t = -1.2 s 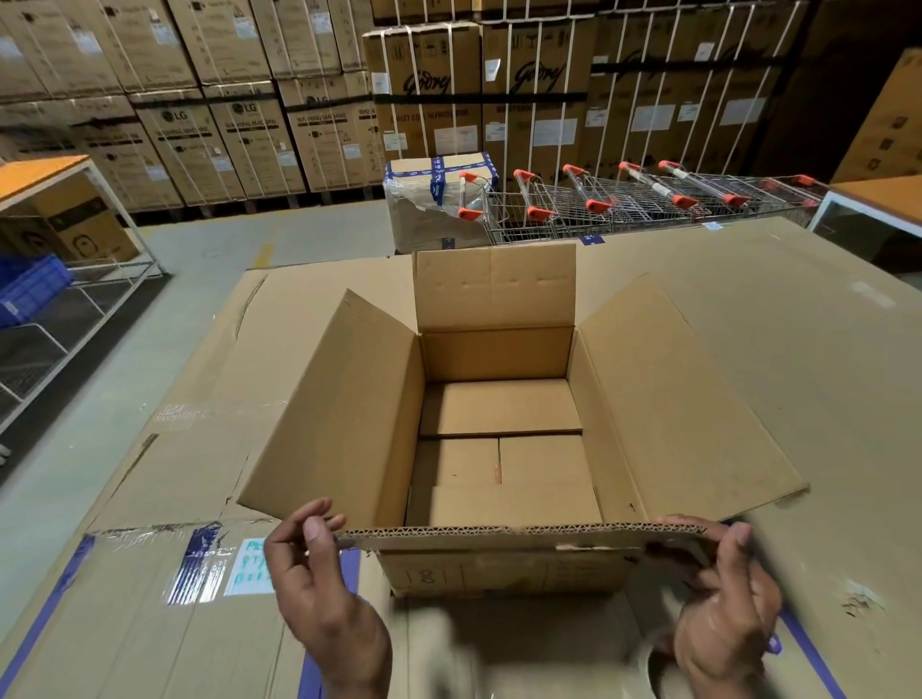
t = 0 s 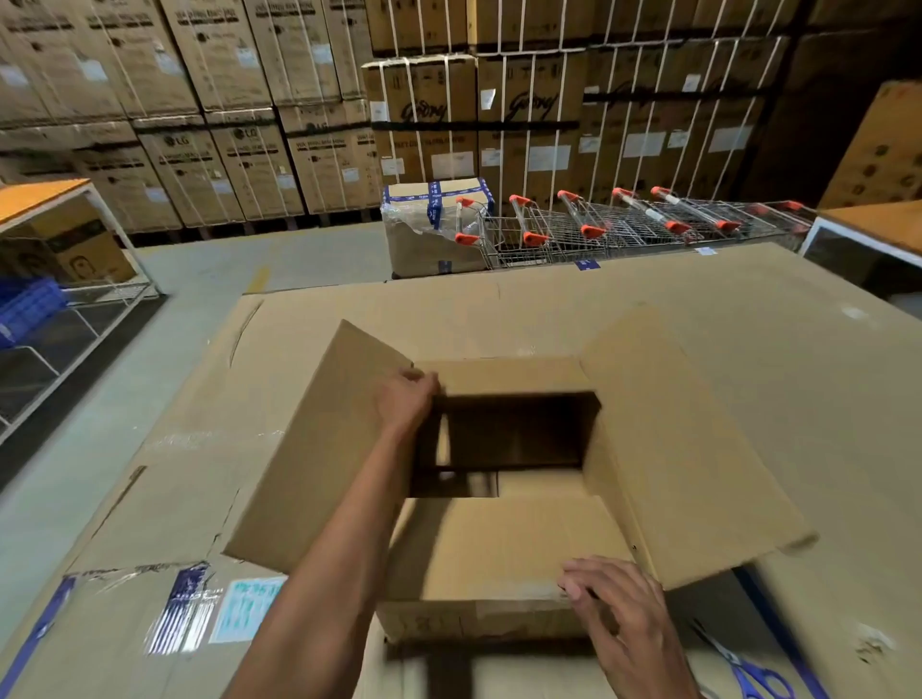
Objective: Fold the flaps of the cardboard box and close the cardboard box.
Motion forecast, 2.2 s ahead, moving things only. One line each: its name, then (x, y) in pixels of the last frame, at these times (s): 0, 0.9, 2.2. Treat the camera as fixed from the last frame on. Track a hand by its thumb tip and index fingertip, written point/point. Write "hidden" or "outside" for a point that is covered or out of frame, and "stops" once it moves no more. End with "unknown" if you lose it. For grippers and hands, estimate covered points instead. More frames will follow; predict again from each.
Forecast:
left hand: (433, 370)/(434, 383) (343, 518)/(245, 532) (542, 681)/(523, 574)
right hand: (573, 585)/(558, 581) (694, 550)/(788, 560) (539, 604)/(533, 587)

